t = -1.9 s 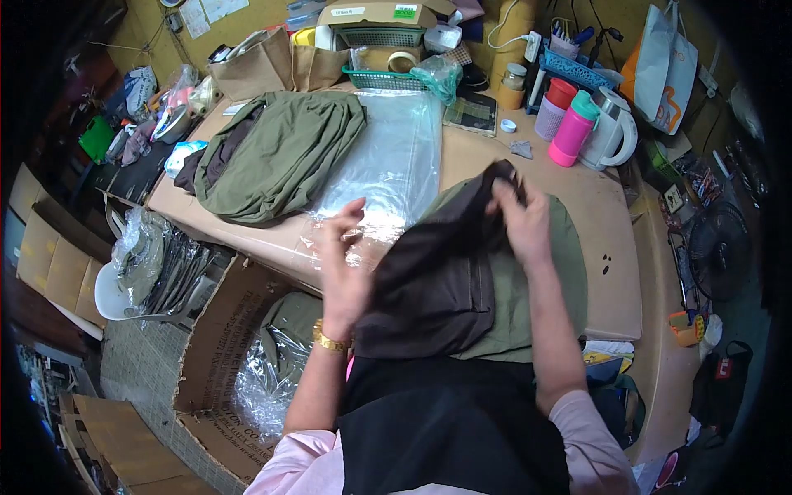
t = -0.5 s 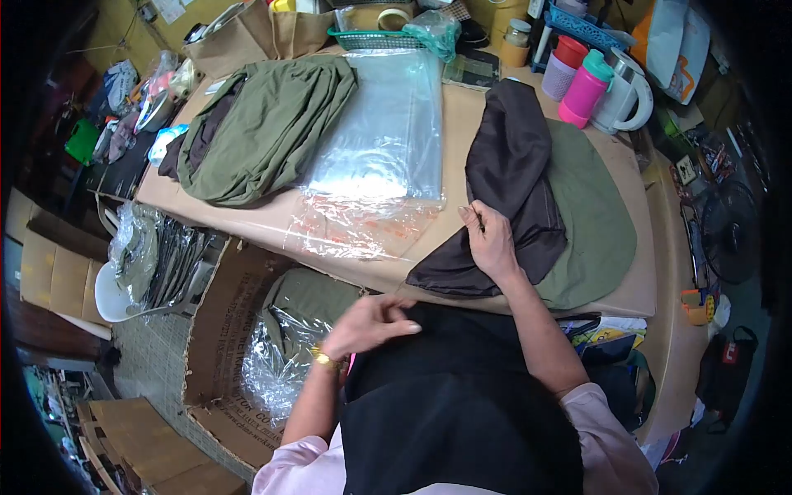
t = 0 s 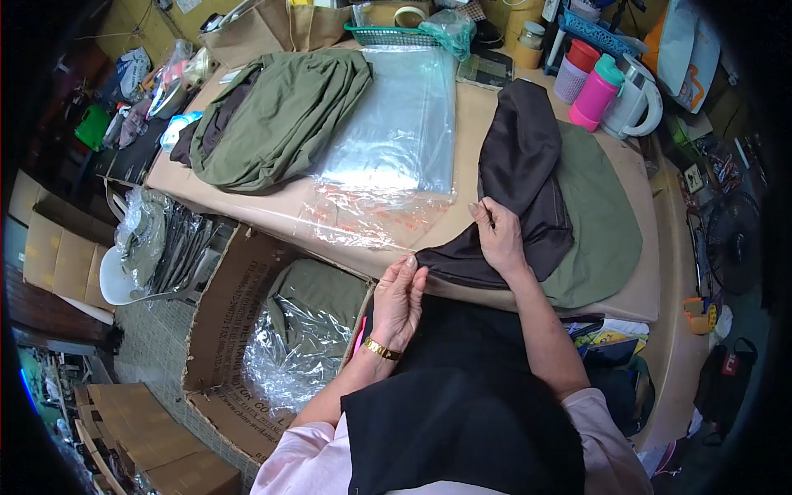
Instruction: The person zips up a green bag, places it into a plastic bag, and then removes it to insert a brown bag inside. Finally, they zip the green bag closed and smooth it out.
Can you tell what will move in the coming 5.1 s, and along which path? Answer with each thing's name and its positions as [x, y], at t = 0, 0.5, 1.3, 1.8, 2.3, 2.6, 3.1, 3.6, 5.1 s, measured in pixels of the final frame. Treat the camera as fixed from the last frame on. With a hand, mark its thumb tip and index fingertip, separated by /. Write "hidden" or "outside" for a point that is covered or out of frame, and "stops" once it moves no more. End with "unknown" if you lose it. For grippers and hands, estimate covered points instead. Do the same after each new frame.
green fabric bag with dark brown lining: [544, 204] [543, 198] [547, 200] [546, 199] [546, 200] [539, 195] [528, 226] [466, 211] [453, 227]
black thread snips: [486, 217] [447, 268] [453, 271] [458, 260] [445, 273] hidden hidden hidden [537, 125]
left hand: [405, 257]/[410, 259] [409, 262]/[416, 271] [427, 267]/[427, 274] [426, 268]/[427, 274] [421, 265]/[422, 273] [339, 250]/[354, 256] [320, 252]/[333, 267] [331, 258]/[338, 247] [373, 259]/[375, 267]
right hand: [470, 201]/[482, 214] [452, 275]/[457, 251] [459, 279]/[471, 266] [463, 272]/[478, 261] [453, 281]/[457, 267] [500, 225]/[517, 197] [498, 263]/[503, 241] [476, 86]/[484, 79] [454, 142]/[469, 120]

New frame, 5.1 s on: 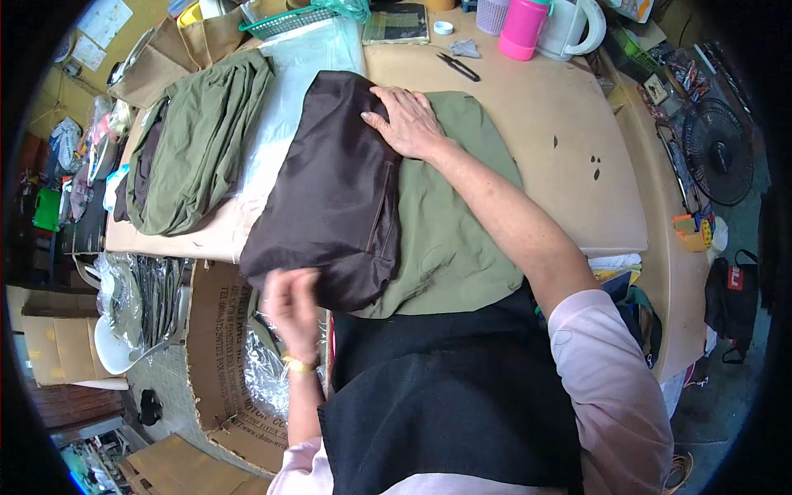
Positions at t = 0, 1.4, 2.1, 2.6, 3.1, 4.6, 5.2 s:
green fabric bag with dark brown lining: [390, 204] hidden [363, 200] [299, 163] [358, 187] stops
black thread snips: [459, 67] [459, 67] [459, 67] [459, 67] [459, 67] [390, 132] [398, 142]
left hand: [304, 271]/[310, 278] [498, 292]/[487, 283] [210, 305]/[212, 276] [439, 307]/[432, 291] [363, 208]/[372, 191] [371, 133]/[374, 139] [374, 138]/[372, 140]

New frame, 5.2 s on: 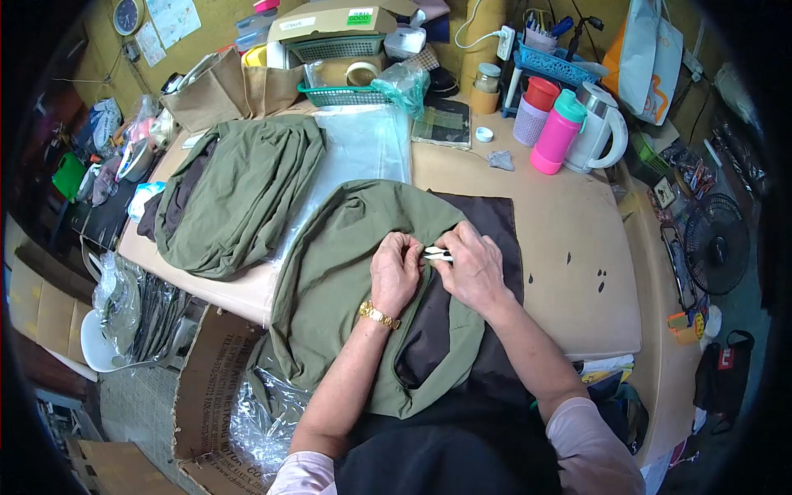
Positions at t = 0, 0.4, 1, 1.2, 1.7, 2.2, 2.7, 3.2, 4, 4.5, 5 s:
green fabric bag with dark brown lining: [396, 291] [397, 292] [397, 293] [398, 293] [393, 297] [393, 297] [391, 298] [392, 298] [393, 321] [407, 328] [418, 279]
black thread snips: [438, 254] [439, 254] [438, 250] [437, 254] [508, 198] [518, 220] stops
left hand: [415, 245]/[413, 246] [414, 242]/[410, 243] [416, 241]/[411, 241] [416, 241]/[410, 240] [284, 332]/[310, 287] [353, 312]/[356, 300] [447, 328]/[447, 324] [450, 345]/[455, 312] [382, 275]/[361, 242] [329, 259]/[325, 256] [436, 297]/[406, 276]
right hand: [438, 258]/[445, 243] [437, 257]/[447, 240] [436, 253]/[444, 240] [434, 255]/[443, 241] [492, 204]/[509, 190] [523, 259]/[532, 263] [488, 294]/[480, 295] [440, 348]/[442, 340] [480, 307]/[473, 289] [487, 330]/[479, 312] [517, 306]/[511, 279]

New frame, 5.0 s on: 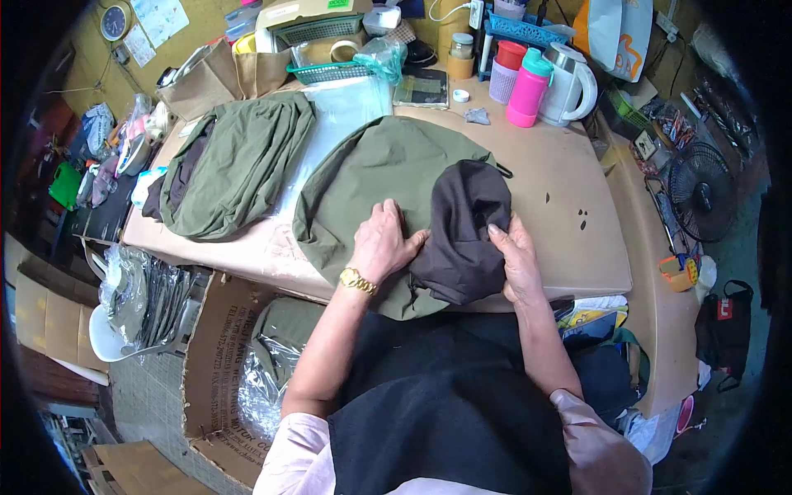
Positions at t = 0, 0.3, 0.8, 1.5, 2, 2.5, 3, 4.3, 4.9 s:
green fabric bag with dark brown lining: [402, 213] [413, 215] [417, 218] [429, 246] [413, 237] [465, 203] [586, 255] [568, 234] [531, 297]
left hand: [419, 225]/[390, 210] [419, 204]/[410, 194] [417, 194]/[418, 185] [433, 212]/[437, 190] [420, 217]/[427, 210] [509, 317]/[514, 312] [486, 227]/[475, 157] [605, 54]/[579, 43] [487, 198]/[483, 218]
right hand: [491, 223]/[484, 202] [461, 252]/[446, 230] [496, 242]/[485, 221] [461, 231]/[447, 222] [443, 238]/[429, 226] [475, 166]/[452, 151] [535, 200]/[516, 169] [580, 220]/[564, 180] [555, 228]/[539, 192]

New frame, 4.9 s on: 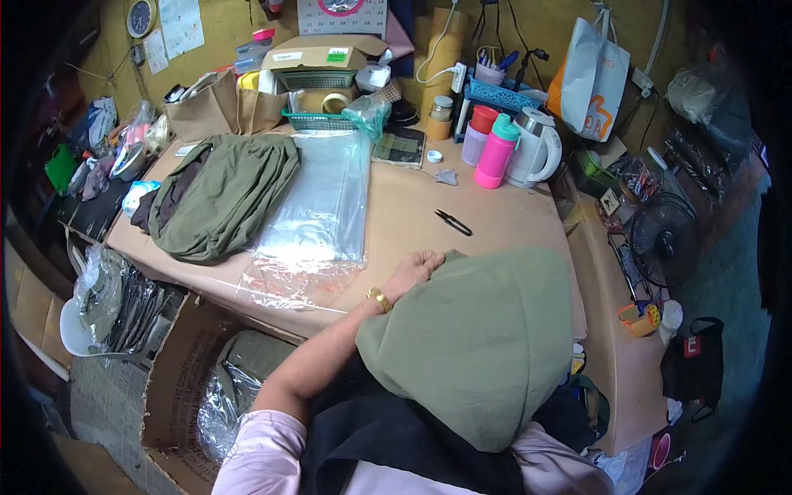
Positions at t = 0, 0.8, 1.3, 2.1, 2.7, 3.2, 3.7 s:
green fabric bag with dark brown lining: [476, 340] [473, 245] [413, 249] [389, 227] [389, 246] [409, 273] [431, 193]
left hand: [442, 252]/[437, 269] [441, 375]/[468, 347] [384, 299]/[370, 264] [411, 303]/[441, 267] [447, 376]/[486, 353] [313, 230]/[328, 240] [281, 215]/[272, 220]
right hand: [491, 277]/[481, 246] [433, 257]/[423, 227] [412, 244]/[418, 228] [434, 235]/[419, 239] [367, 249]/[364, 239] [526, 224]/[503, 198] [527, 227]/[523, 218]

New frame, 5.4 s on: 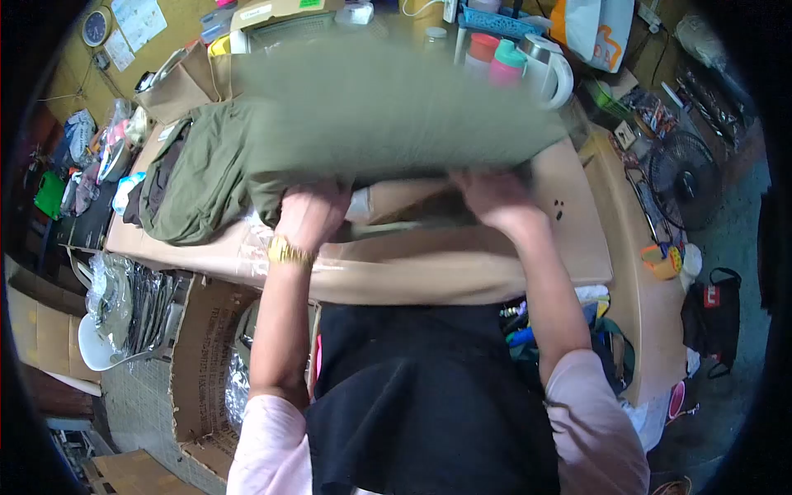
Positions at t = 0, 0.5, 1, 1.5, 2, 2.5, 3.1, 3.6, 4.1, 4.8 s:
green fabric bag with dark brown lining: [396, 124] [385, 211] [397, 196] [402, 208] [401, 209] [394, 207] [399, 220] [399, 216] [398, 228] [393, 225]
left hand: [361, 213]/[338, 204] [390, 258]/[370, 251] [389, 246]/[377, 244] [392, 256]/[387, 243] [375, 250]/[377, 236] [366, 218]/[362, 193] [391, 246]/[380, 211] [379, 240]/[379, 222] [401, 285]/[398, 253] [376, 269]/[377, 245]
right hand: [448, 186]/[465, 183] [486, 159]/[475, 149] [419, 236]/[414, 239] [435, 252]/[452, 250] [413, 282]/[410, 247] [420, 285]/[403, 251] [422, 296]/[412, 257] [420, 289]/[409, 256] [400, 259]/[394, 230] [395, 249]/[397, 223]

